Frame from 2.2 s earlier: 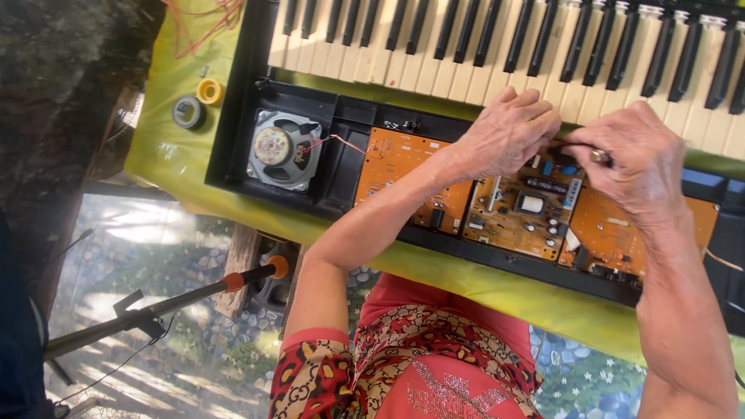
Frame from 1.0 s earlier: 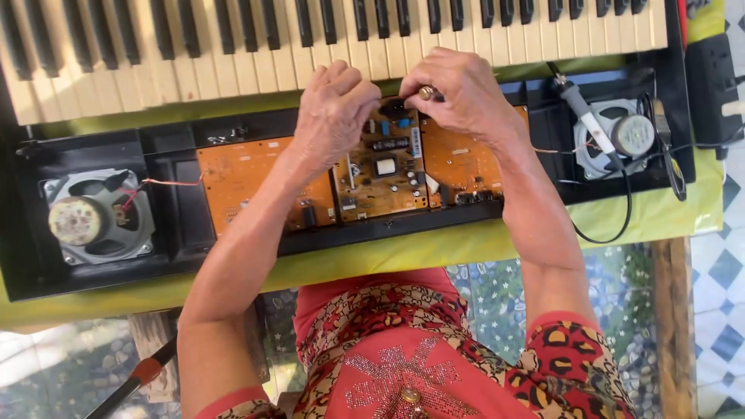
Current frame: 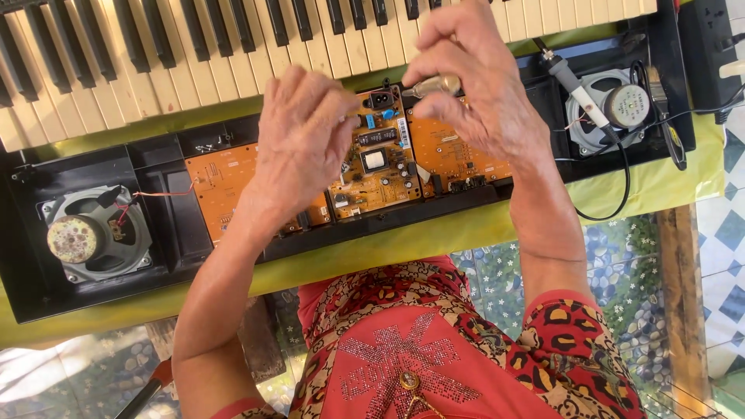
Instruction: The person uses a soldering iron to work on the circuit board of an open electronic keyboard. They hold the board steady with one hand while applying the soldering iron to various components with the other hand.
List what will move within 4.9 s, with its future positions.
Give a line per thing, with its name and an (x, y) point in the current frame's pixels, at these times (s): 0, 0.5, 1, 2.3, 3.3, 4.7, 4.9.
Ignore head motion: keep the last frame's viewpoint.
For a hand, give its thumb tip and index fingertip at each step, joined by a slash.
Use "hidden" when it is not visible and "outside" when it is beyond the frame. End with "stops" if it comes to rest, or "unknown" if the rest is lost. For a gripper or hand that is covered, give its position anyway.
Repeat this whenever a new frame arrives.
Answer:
clear-handled screwdriver with brass cap: (428, 87) (438, 125) (433, 129) (434, 124) (447, 106) (444, 98) (459, 107)
left hand: (348, 104)/(350, 105) (390, 205)/(369, 166) (397, 193)/(370, 150) (395, 162)/(368, 127) (388, 154)/(372, 129) stops
right hand: (425, 111)/(409, 80) (434, 145)/(432, 125) (423, 136)/(427, 128) (419, 119)/(426, 122) (448, 96)/(447, 102) (431, 91)/(439, 96) (454, 95)/(459, 102)

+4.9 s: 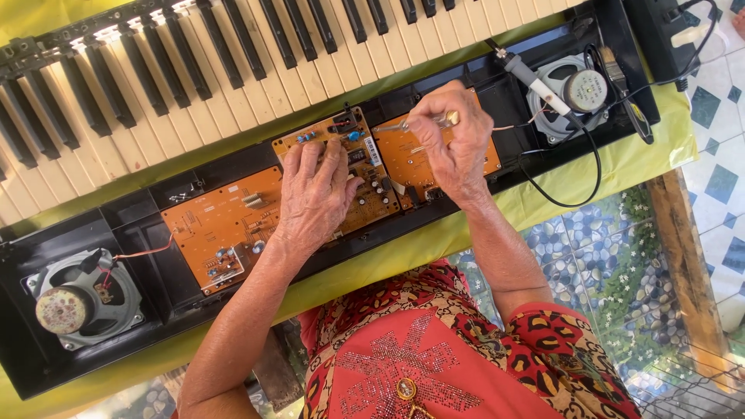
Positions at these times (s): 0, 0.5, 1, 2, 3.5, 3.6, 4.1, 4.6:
clear-handled screwdriver with brass cap: (418, 123) (413, 148) (417, 155) (412, 176) (365, 165) (364, 164) (369, 175) (419, 176)
left hand: (359, 172)/(340, 151) (362, 175)/(344, 149) (358, 182)/(339, 159) (375, 240)/(352, 216) (354, 237)/(320, 208) stops
right hand: (411, 113)/(417, 118) (401, 154)/(406, 145) (408, 156)/(418, 147) (396, 183)/(406, 177) (355, 165)/(366, 158) (354, 161)/(365, 156) (360, 172)/(366, 167) (416, 167)/(429, 167)

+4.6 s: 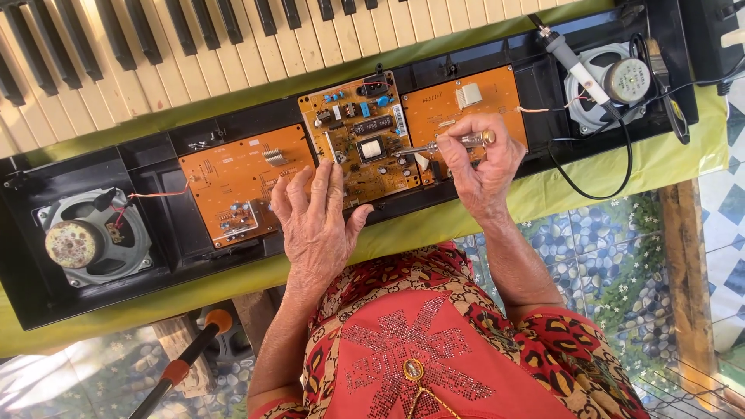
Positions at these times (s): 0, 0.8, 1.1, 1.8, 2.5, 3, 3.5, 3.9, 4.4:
clear-handled screwdriver with brass cap: (445, 144) (427, 123) (396, 88) (379, 100) (367, 98) (371, 91) (370, 91) (361, 96) (367, 106)
left hand: (372, 203)/(338, 167) (358, 154)/(352, 121) (349, 142)/(344, 113) (364, 112)/(358, 112) (362, 109)/(349, 108) (361, 110)/(343, 109) (357, 113)/(340, 109) (350, 117)/(333, 111) (351, 118)/(338, 115)
right hand: (443, 134)/(456, 136) (433, 118)/(445, 101) (387, 82)/(389, 66) (360, 104)/(358, 94) (346, 106)/(353, 86) (352, 91)/(355, 82) (350, 91)/(353, 81) (347, 95)/(351, 82) (345, 108)/(348, 95)

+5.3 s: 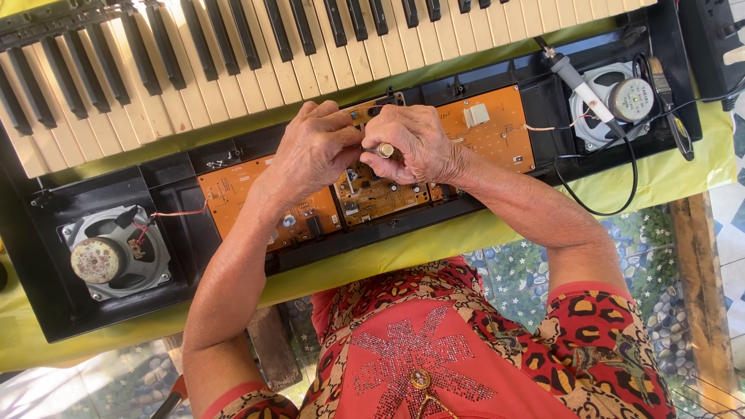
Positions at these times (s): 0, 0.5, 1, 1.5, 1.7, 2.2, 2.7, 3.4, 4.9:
clear-handled screwdriver with brass cap: (380, 150) (383, 145) (385, 137) (384, 137) (382, 144) hidden hidden hidden (353, 138)
left hand: (371, 150)/(351, 150) (374, 148)/(357, 151) (371, 134)/(361, 136) (369, 130)/(354, 139) (363, 130)/(357, 141) (365, 144)/(352, 153) (372, 136)/(361, 137) (367, 144)/(350, 144) (325, 117)/(330, 120)
right hand: (361, 151)/(359, 144) (361, 145)/(368, 139) (362, 145)/(374, 126) (371, 136)/(369, 123) (368, 141)/(368, 128) (365, 142)/(364, 138) (358, 132)/(350, 116) (363, 138)/(359, 125) (367, 157)/(355, 153)

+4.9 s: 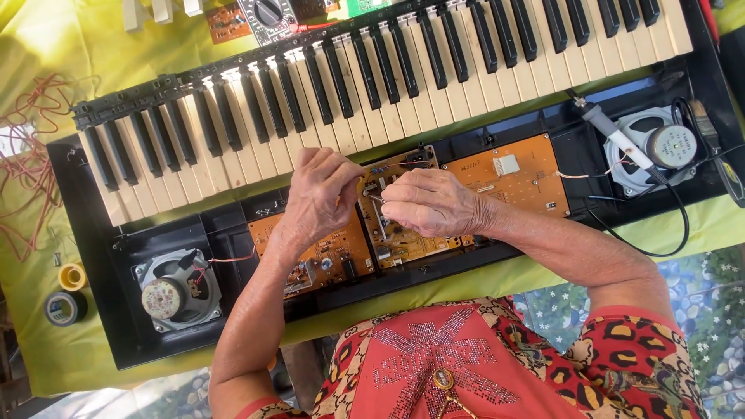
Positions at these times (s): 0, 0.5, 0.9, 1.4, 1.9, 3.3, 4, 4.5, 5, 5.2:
clear-handled screwdriver with brass cap: (382, 199) (393, 185) (391, 187) (425, 151) (425, 154) (446, 133) (466, 124) (439, 148) (435, 148) (432, 152)
left hand: (357, 175)/(361, 177) (363, 192)/(364, 184) (366, 187)/(363, 185) (366, 182)/(366, 182) (380, 172)/(378, 171) (377, 169)/(372, 173) (368, 167)/(364, 173) (376, 172)/(379, 172) stops
right hand: (395, 216)/(383, 212) (394, 184)/(395, 174) (396, 190)/(396, 184) (428, 148)/(438, 139) (419, 148)/(429, 135) (435, 129)/(434, 114) (465, 110)/(474, 84) (424, 150)/(425, 148) (412, 162)/(419, 162) (410, 163)/(423, 166)

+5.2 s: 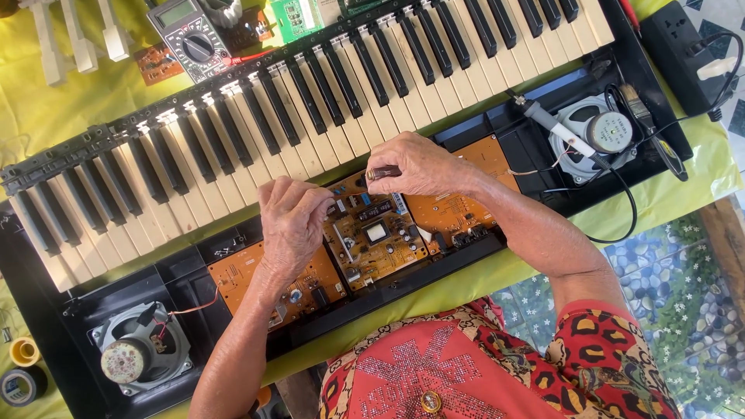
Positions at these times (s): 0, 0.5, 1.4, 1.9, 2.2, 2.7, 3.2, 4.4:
clear-handled screwdriver with brass cap: (385, 172) (379, 176) (404, 167) (401, 167) (402, 169) (379, 178) (400, 160) (369, 206)
left hand: (332, 196)/(330, 198) (333, 199)/(323, 207) (325, 197)/(330, 205) (319, 199)/(334, 204) (327, 201)/(335, 209) (321, 198)/(330, 201) (333, 192)/(341, 184) (346, 216)/(348, 225)
right hand: (366, 186)/(379, 186) (372, 181)/(383, 181) (367, 186)/(367, 184) (362, 187)/(365, 184) (369, 191)/(369, 187) (362, 183)/(366, 178) (373, 172)/(380, 166) (344, 209)/(352, 209)

